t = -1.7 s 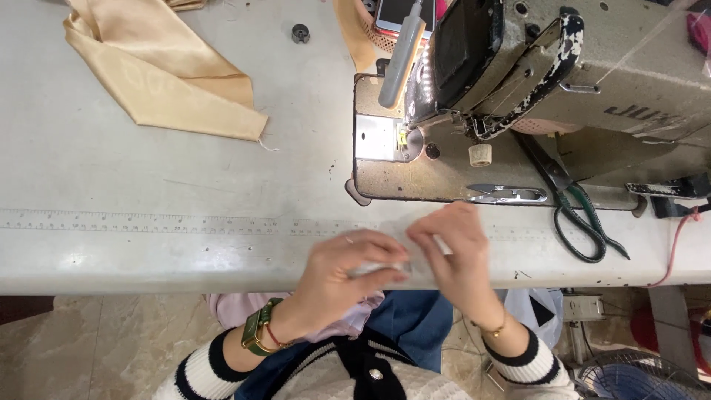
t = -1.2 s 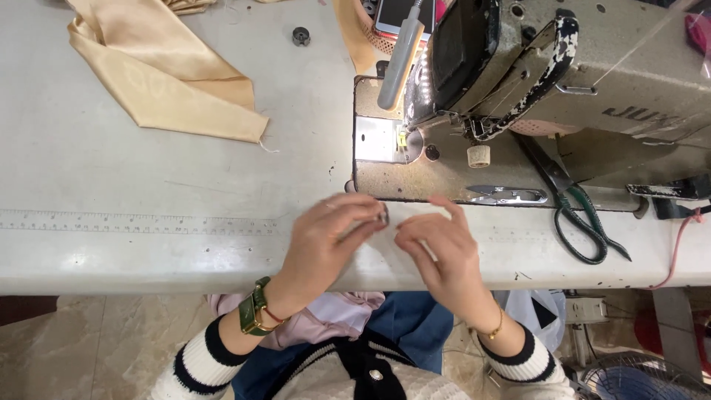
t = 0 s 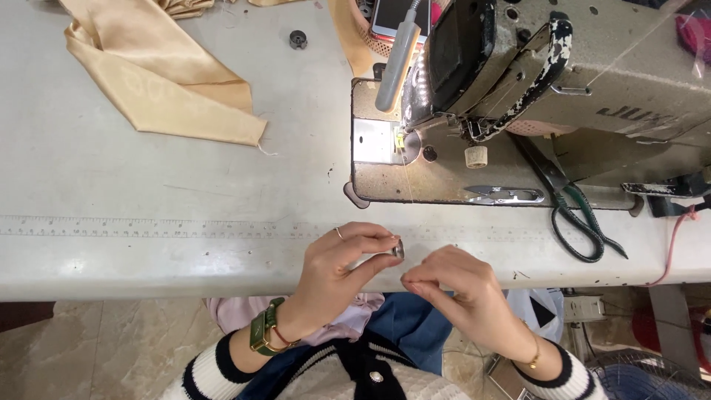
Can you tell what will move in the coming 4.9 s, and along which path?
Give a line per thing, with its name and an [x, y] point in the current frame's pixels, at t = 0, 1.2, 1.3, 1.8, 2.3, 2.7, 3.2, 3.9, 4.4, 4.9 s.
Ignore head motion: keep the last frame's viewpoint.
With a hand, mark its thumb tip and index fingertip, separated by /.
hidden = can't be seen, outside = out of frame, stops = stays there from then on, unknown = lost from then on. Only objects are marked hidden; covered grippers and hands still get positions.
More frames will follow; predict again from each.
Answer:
small metal bobbin: [397, 250] [401, 229] [405, 244] [382, 271] [397, 243] [391, 234] [390, 236] [382, 230] [392, 239] [390, 241]
left hand: [396, 261]/[397, 246] [398, 236]/[399, 222] [404, 255]/[406, 237] [379, 280]/[378, 258] [400, 258]/[397, 239] [387, 242]/[387, 225] [389, 244]/[388, 233] [383, 242]/[382, 230] [390, 247]/[390, 232] [390, 253]/[388, 231]
right hand: [412, 282]/[408, 285] [405, 212]/[407, 217] [405, 197]/[408, 200] [415, 266]/[403, 262] [447, 226]/[417, 199] [392, 257]/[392, 260] [393, 252]/[392, 256] [391, 245]/[390, 252] [399, 221]/[398, 225] [390, 205]/[386, 204]

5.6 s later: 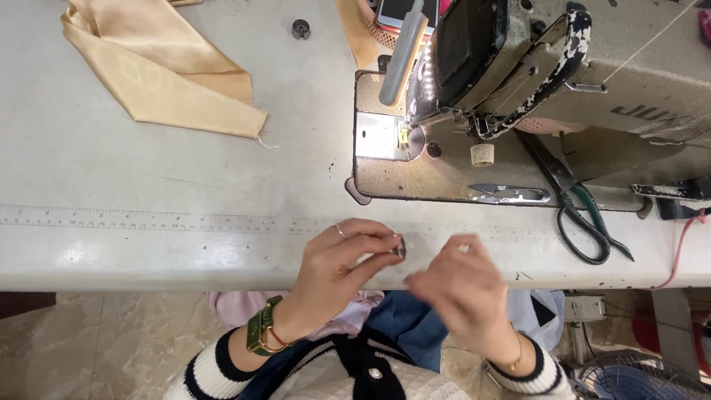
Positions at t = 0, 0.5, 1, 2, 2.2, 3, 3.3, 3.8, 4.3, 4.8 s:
small metal bobbin: [399, 248] [391, 235] [397, 245] [384, 234] [400, 259] [395, 254] [383, 245] [397, 252] [386, 225] [393, 262]
left hand: [397, 260]/[398, 247] [390, 246]/[389, 230] [397, 250]/[395, 240] [384, 247]/[379, 231] [397, 265]/[397, 256] [396, 261]/[396, 244] [380, 257]/[378, 237] [396, 267]/[396, 254] [388, 234]/[386, 226] [392, 275]/[389, 252]
right hand: [410, 279]/[408, 284] [407, 249]/[405, 258] [401, 222]/[401, 227] [392, 279]/[390, 280] [423, 241]/[420, 250] [399, 203]/[396, 202] [397, 254]/[387, 249] [410, 238]/[406, 247] [393, 242]/[394, 248] [404, 213]/[395, 209]

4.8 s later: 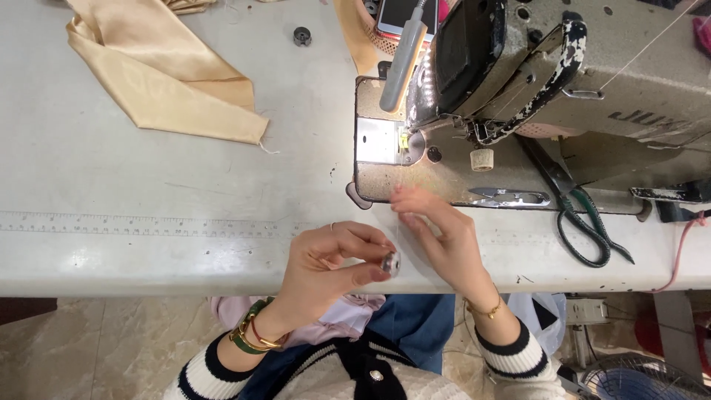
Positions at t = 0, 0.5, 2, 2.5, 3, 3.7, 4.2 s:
small metal bobbin: [391, 263] [400, 259] [400, 246] [399, 239] [403, 252] [402, 251] [376, 257]
left hand: [390, 276]/[387, 253] [399, 268]/[400, 257] [399, 251]/[398, 243] [400, 249]/[398, 237] [404, 253]/[400, 244] [402, 258]/[402, 247] [374, 270]/[369, 254]
right hand: [402, 215]/[393, 211] [423, 239]/[418, 248] [413, 264]/[410, 262] [412, 254]/[409, 261] [408, 230]/[407, 235] [401, 210]/[400, 216] [402, 293]/[394, 292]

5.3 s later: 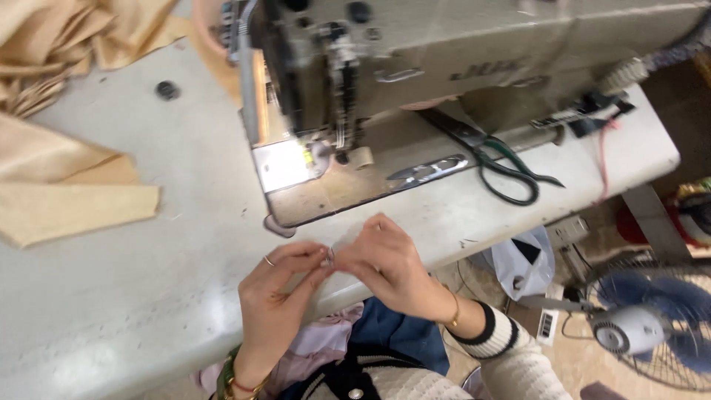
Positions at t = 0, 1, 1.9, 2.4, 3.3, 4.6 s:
small metal bobbin: [328, 257] [309, 276] [309, 250] [313, 254] [317, 326] [303, 265]
left hand: [330, 269]/[326, 260] [308, 290]/[296, 277] [312, 260]/[306, 255] [319, 266]/[308, 252] [313, 342]/[303, 326] [306, 276]/[298, 265]
right hand: [340, 260]/[335, 266] [339, 250]/[332, 254] [328, 261]/[328, 266] [330, 247]/[318, 247] [322, 224]/[308, 221] [331, 278]/[328, 288]

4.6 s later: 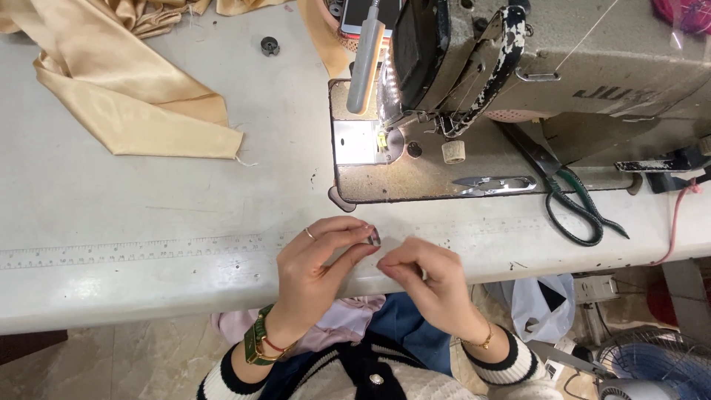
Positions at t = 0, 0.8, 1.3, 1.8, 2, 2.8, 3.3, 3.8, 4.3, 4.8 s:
small metal bobbin: [373, 238] [371, 244] [378, 255] [364, 232] [379, 249] [368, 290] [382, 259] [362, 227] [367, 286] [385, 260]
left hand: [373, 249]/[370, 236] [372, 255]/[370, 243] [375, 263]/[373, 250] [365, 244]/[361, 231] [375, 252]/[375, 237] [362, 300]/[360, 278] [378, 268]/[376, 256] [364, 238]/[360, 230] [361, 292]/[363, 270] [383, 267]/[386, 259]
right hand: [390, 258]/[386, 267] [388, 248]/[384, 256] [386, 229]/[378, 234] [374, 251]/[372, 255] [381, 222]/[376, 225] [398, 272]/[392, 286] [390, 233]/[383, 232] [378, 239]/[376, 244] [383, 225]/[369, 219] [405, 243]/[394, 252]

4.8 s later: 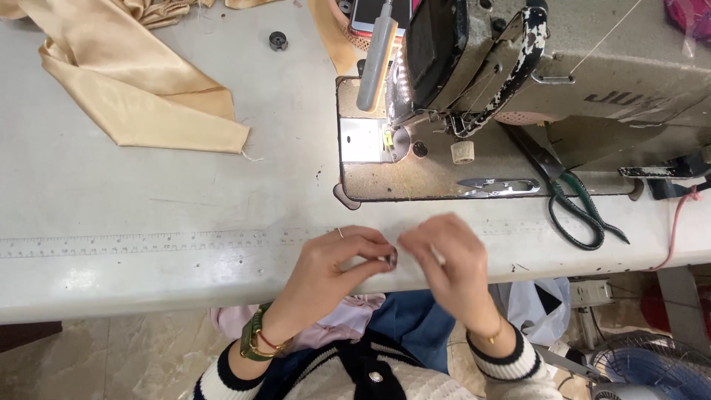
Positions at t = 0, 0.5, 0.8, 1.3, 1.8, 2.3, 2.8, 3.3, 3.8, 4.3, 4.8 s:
small metal bobbin: [391, 258] [389, 248] [384, 242] [376, 291] [395, 271] [390, 273] [378, 277] [397, 266] [392, 260] [372, 232] [392, 252]
left hand: [389, 265]/[392, 256] [384, 253]/[383, 245] [382, 249]/[383, 241] [371, 298]/[371, 278] [394, 276]/[394, 264] [386, 284]/[387, 269] [377, 290]/[373, 271] [391, 272]/[391, 265] [388, 267]/[388, 258] [375, 243]/[373, 233] [387, 254]/[386, 242]
right hand: [411, 241]/[400, 250] [398, 221]/[391, 229] [392, 224]/[389, 230] [399, 267]/[383, 259] [407, 237]/[401, 237] [396, 218]/[381, 218] [396, 307]/[398, 317] [407, 241]/[398, 250] [402, 232]/[396, 238] [386, 244]/[384, 251] [391, 222]/[389, 228]

